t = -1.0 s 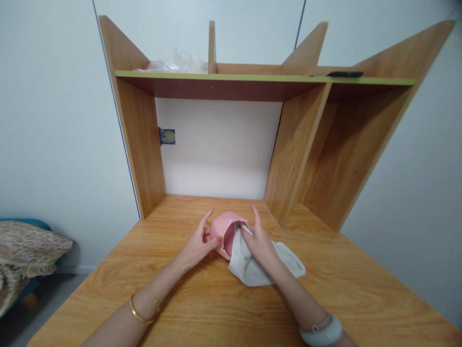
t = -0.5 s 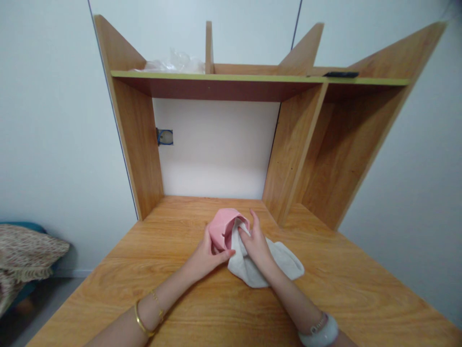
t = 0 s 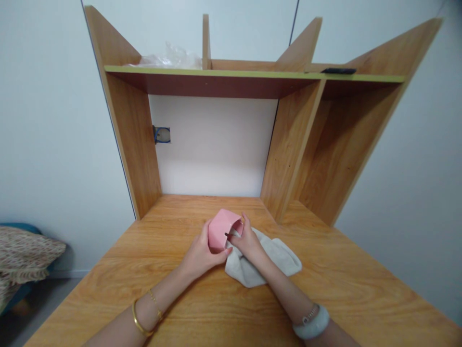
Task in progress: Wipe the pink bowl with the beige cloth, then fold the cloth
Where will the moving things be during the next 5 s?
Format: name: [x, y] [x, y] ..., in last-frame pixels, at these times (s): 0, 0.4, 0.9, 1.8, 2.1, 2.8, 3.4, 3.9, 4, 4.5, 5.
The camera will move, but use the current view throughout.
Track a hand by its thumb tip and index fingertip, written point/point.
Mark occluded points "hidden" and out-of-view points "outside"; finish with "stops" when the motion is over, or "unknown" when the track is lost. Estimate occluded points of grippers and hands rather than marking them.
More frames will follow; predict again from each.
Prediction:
left hand: [229, 250]/[217, 220] [230, 249]/[218, 220] [230, 258]/[218, 220] [224, 243]/[207, 209] [229, 249]/[211, 212] [231, 252]/[213, 213] [235, 257]/[219, 214] [234, 258]/[218, 221] [233, 257]/[218, 220] [228, 253]/[216, 217] [228, 259]/[218, 217]
right hand: [226, 235]/[242, 213] [237, 228]/[247, 205] [240, 231]/[247, 205] [240, 227]/[247, 204] [239, 222]/[248, 205] [230, 228]/[238, 215] [226, 231]/[226, 225] [234, 231]/[245, 210] [236, 230]/[245, 208] [241, 228]/[246, 203] [241, 232]/[242, 205]

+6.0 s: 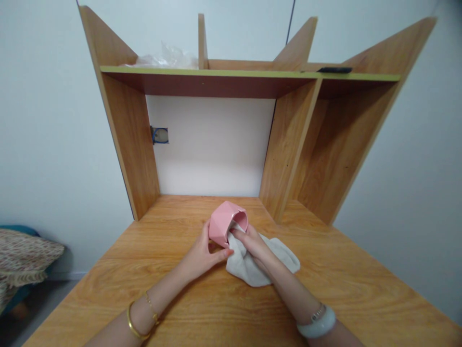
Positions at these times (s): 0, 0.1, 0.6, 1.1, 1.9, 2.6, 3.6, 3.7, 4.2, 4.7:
pink faceted bowl: [227, 223] [226, 224] [222, 225] [226, 231] [223, 238] [228, 223] [225, 228] [225, 228] [223, 231] [223, 238]
left hand: [231, 251]/[218, 220] [230, 250]/[217, 219] [227, 246]/[214, 221] [230, 252]/[218, 223] [224, 252]/[217, 221] [218, 236]/[206, 210] [230, 252]/[217, 224] [229, 252]/[216, 224] [227, 249]/[216, 223] [225, 258]/[216, 219]
right hand: [229, 230]/[226, 221] [227, 231]/[224, 222] [220, 235]/[223, 221] [228, 233]/[238, 214] [238, 228]/[241, 201] [241, 223]/[251, 201] [222, 233]/[229, 215] [224, 232]/[234, 212] [236, 226]/[246, 202] [238, 234]/[237, 204]

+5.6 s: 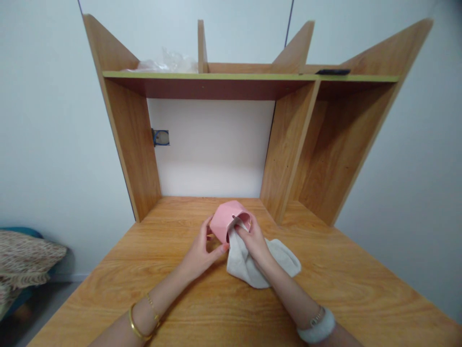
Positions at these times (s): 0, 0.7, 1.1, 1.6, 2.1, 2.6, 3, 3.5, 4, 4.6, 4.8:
pink faceted bowl: [230, 222] [226, 230] [226, 235] [222, 236] [224, 239] [225, 241] [228, 229] [229, 227] [226, 229] stops
left hand: [227, 244]/[215, 217] [227, 250]/[217, 223] [229, 257]/[218, 223] [222, 249]/[213, 221] [223, 258]/[217, 223] [228, 262]/[221, 223] [225, 249]/[210, 212] [230, 254]/[216, 219] [230, 254]/[218, 226] [231, 258]/[221, 226] [231, 258]/[220, 226]
right hand: [236, 225]/[240, 212] [227, 237]/[231, 218] [235, 236]/[244, 213] [236, 230]/[239, 207] [238, 234]/[241, 207] [242, 235]/[235, 207] [243, 227]/[253, 201] [234, 225]/[245, 207] [227, 230]/[234, 218] [225, 232]/[229, 220] [228, 234]/[238, 214]

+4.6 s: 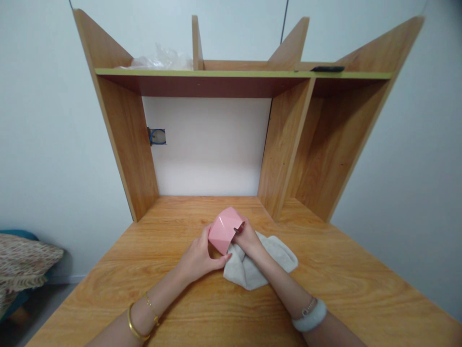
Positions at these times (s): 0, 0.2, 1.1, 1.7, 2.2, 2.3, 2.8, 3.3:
pink faceted bowl: [225, 229] [225, 230] [221, 238] [222, 226] [223, 224] [222, 225] [225, 229] [226, 230]
left hand: [229, 256]/[218, 224] [229, 256]/[218, 224] [221, 252]/[212, 217] [220, 241]/[205, 210] [226, 248]/[214, 225] [226, 248]/[213, 228] [229, 254]/[216, 231] [229, 255]/[216, 224]
right hand: [223, 230]/[227, 218] [226, 232]/[236, 212] [234, 231]/[237, 206] [236, 222]/[241, 206] [230, 223]/[234, 210] [228, 224]/[233, 210] [223, 231]/[225, 223] [230, 230]/[237, 211]

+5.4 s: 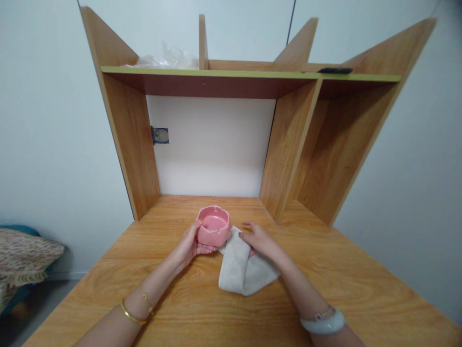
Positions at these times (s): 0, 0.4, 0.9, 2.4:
pink faceted bowl: [214, 226] [212, 222] [214, 222] [267, 224]
beige cloth: [245, 265] [237, 269] stops
left hand: [202, 220]/[213, 230] [199, 218]/[210, 226] [193, 214]/[209, 224] [197, 216]/[209, 229]
right hand: [239, 233]/[241, 224] [232, 224]/[227, 227] [228, 215]/[225, 224] [279, 215]/[277, 233]

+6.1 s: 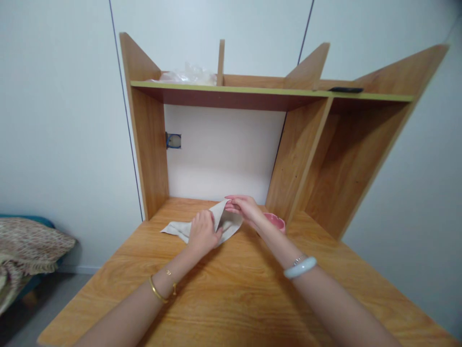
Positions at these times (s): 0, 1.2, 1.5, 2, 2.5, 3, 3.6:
beige cloth: [213, 225] [242, 260] [250, 287] [252, 282] [233, 260] [230, 257] [227, 256]
left hand: [218, 227]/[213, 222] [214, 292]/[229, 285] outside/[240, 346] [217, 308]/[218, 312] [189, 251]/[191, 253] [189, 251]/[193, 241] [190, 228]/[191, 229]
right hand: [230, 203]/[227, 199] [298, 282]/[292, 284] [322, 313]/[312, 304] [308, 273]/[319, 284] [259, 223]/[261, 229] [259, 225]/[262, 228] [268, 237]/[272, 241]

